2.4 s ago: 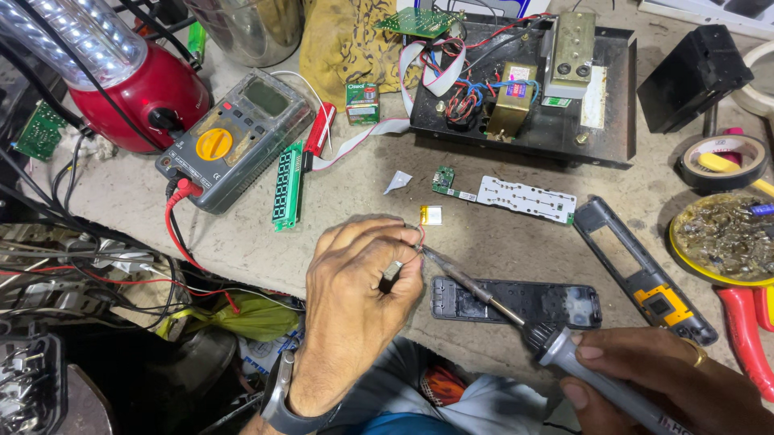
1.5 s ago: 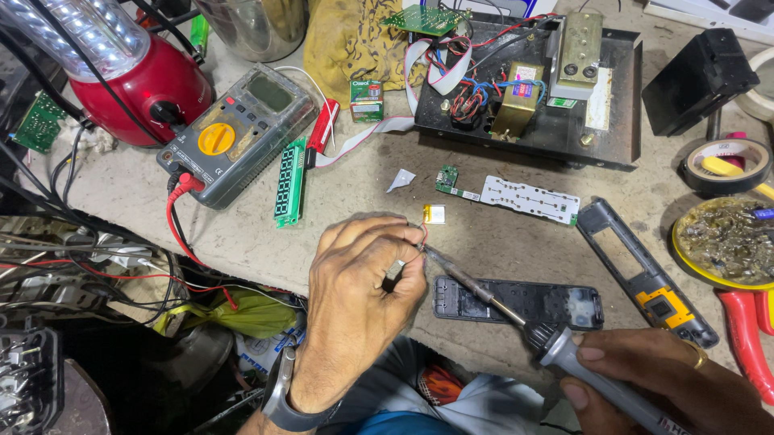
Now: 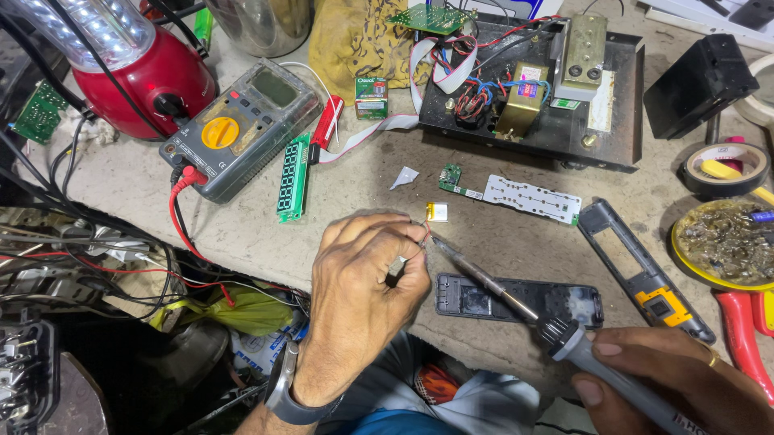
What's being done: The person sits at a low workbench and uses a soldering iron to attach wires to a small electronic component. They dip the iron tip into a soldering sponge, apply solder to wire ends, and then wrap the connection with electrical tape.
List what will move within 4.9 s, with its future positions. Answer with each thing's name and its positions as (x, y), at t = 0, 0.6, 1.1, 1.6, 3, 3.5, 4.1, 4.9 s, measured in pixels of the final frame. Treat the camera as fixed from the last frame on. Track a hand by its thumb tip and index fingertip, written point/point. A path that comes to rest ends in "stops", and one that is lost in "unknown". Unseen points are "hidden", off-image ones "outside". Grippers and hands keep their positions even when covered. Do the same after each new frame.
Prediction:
grey-handled soldering iron: (568, 342) (582, 344) (595, 341) (590, 347) outside outside hidden hidden
small silver battery with yellow end and wires: (437, 211) (437, 215) (436, 214) (436, 214) (472, 222) stops
roll of black electrical tape: (726, 169) (726, 169) (726, 169) (726, 169) (726, 169) (726, 169) (738, 171) (703, 198)
right hand: (577, 367)/(608, 342) (592, 369)/(627, 347) (595, 374)/(632, 355) (582, 380)/(623, 357) outside outside (759, 200)/outside (746, 280)/(758, 257)

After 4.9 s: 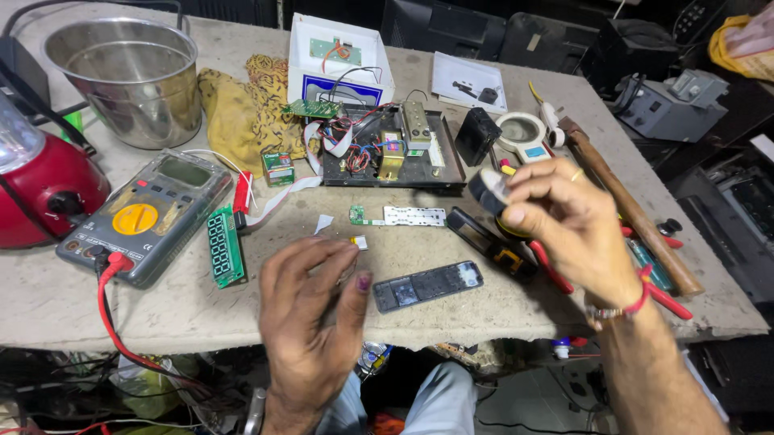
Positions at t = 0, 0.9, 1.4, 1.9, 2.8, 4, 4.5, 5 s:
roll of black electrical tape: (493, 196) (452, 255) (458, 301) (453, 370) (463, 389) hidden (580, 181) (580, 181)
small piece of black tape: hidden hidden hidden hidden hidden (333, 302) (373, 319) (383, 285)
left hand: (366, 276)/(355, 250) (425, 282)/(418, 275) (425, 323)/(416, 308) (425, 387)/(391, 342) (417, 399)/(404, 387) (324, 318)/(336, 307) (358, 340)/(365, 317) (342, 296)/(334, 268)
right hand: (510, 216)/(511, 204) (452, 298)/(461, 273) (436, 312)/(433, 289) (434, 370)/(435, 369) (443, 381)/(449, 379) (561, 166)/(588, 141) (382, 329)/(377, 301) (397, 286)/(403, 290)

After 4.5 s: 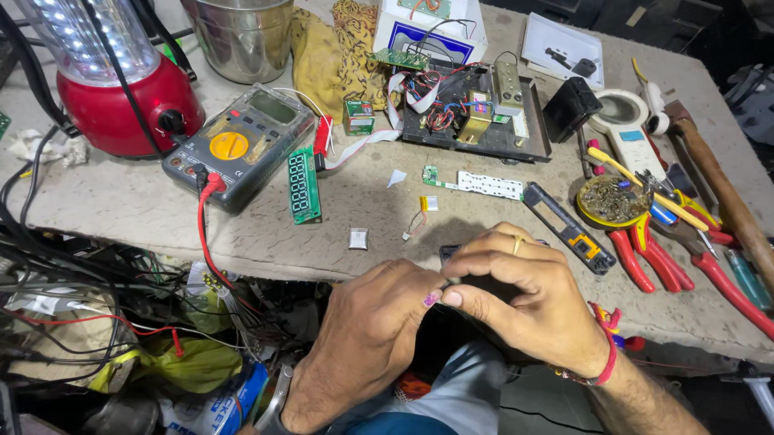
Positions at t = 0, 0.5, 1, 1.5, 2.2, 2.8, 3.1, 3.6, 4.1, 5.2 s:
small silver battery with yellow end and wires: (428, 203) (428, 203) (427, 206) (427, 205) (430, 205) (430, 207) (430, 209) (429, 211) (413, 213) (421, 210)
small piece of black tape: (445, 285) (451, 255) (426, 218) (430, 218) (422, 222) (425, 225) (423, 221) (418, 215) (414, 209) (425, 200)
left hand: (428, 302)/(439, 282) (415, 257)/(410, 229) (420, 243)/(412, 212) (421, 238)/(413, 228) (422, 236)/(414, 229) (426, 240)/(424, 232) (426, 239)/(423, 229) (413, 220)/(409, 214) (410, 207)/(397, 209) (417, 210)/(421, 176)
right hand: (450, 297)/(450, 269) (467, 259)/(471, 264) (441, 219)/(437, 223) (441, 215)/(437, 215) (434, 221)/(441, 222) (428, 223)/(447, 229) (427, 220)/(439, 233) (445, 196)/(442, 172) (419, 215)/(419, 171) (429, 213)/(431, 164)

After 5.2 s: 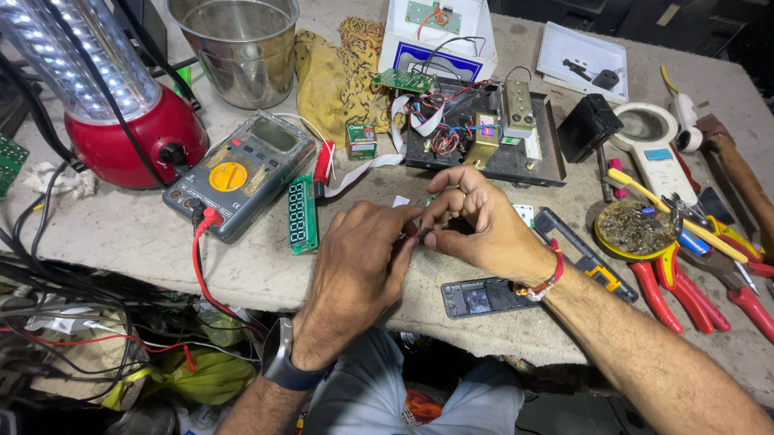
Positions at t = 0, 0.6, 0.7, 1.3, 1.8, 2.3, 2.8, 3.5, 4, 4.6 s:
small silver battery with yellow end and wires: (421, 238) (414, 244) (414, 245) (432, 256) (435, 260) (435, 272) (423, 275) hidden hidden hidden
small piece of black tape: (422, 232) (414, 241) (414, 241) (420, 242) (423, 245) (426, 254) (423, 254) (421, 246) hidden hidden
left hand: (412, 245)/(415, 210) (407, 248)/(409, 207) (407, 249)/(409, 208) (411, 250)/(414, 229) (409, 257)/(417, 239) (419, 260)/(418, 250) (411, 264)/(415, 251) (412, 255)/(408, 241) (420, 251)/(410, 237) (411, 248)/(402, 243)
right hand: (428, 243)/(429, 192) (425, 250)/(426, 201) (424, 248)/(427, 204) (434, 244)/(437, 202) (434, 246)/(438, 211) (433, 252)/(439, 215) (433, 256)/(442, 219) (434, 250)/(450, 206) (432, 245)/(461, 215) (433, 250)/(461, 219)

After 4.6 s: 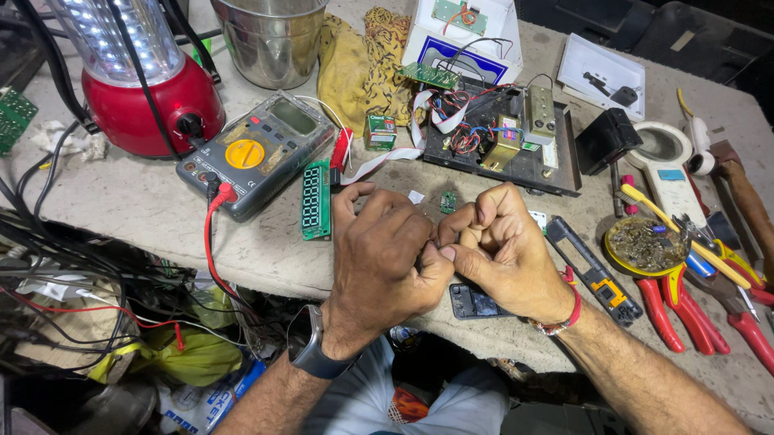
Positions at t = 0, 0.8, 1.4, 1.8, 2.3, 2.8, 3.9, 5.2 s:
left hand: (433, 244)/(425, 239) (439, 242)/(443, 224) (435, 251)/(428, 240) (439, 246)/(433, 237) (445, 255)/(438, 241) (446, 250)/(442, 237) (443, 243)/(441, 232) (431, 240)/(429, 226)
right hand: (450, 249)/(482, 221) (465, 228)/(458, 221) (461, 245)/(459, 246) (466, 238)/(466, 248) (461, 239)/(463, 232) (462, 241)/(464, 233) (463, 242)/(477, 205) (451, 232)/(490, 205)

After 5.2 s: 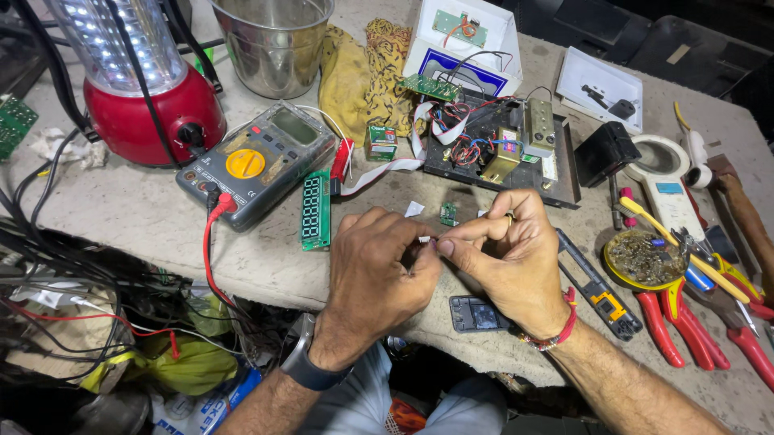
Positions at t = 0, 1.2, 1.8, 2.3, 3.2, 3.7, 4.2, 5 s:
small silver battery with yellow end and wires: hidden (435, 255) (431, 256) (434, 262) hidden hidden hidden (455, 235)
small piece of black tape: (437, 242) (447, 229) (443, 232) (445, 235) (449, 238) (446, 232) (436, 241) hidden
left hand: (432, 250)/(429, 236) (430, 242)/(440, 224) (433, 241)/(440, 223) (434, 246)/(435, 234) (439, 250)/(432, 239) (439, 245)/(438, 226) (423, 212)/(434, 214) (442, 253)/(430, 246)
right hand: (451, 242)/(491, 215) (466, 228)/(501, 198) (457, 233)/(498, 208) (460, 235)/(498, 208) (472, 247)/(485, 210) (447, 250)/(442, 243) (451, 254)/(456, 246) (456, 260)/(462, 227)

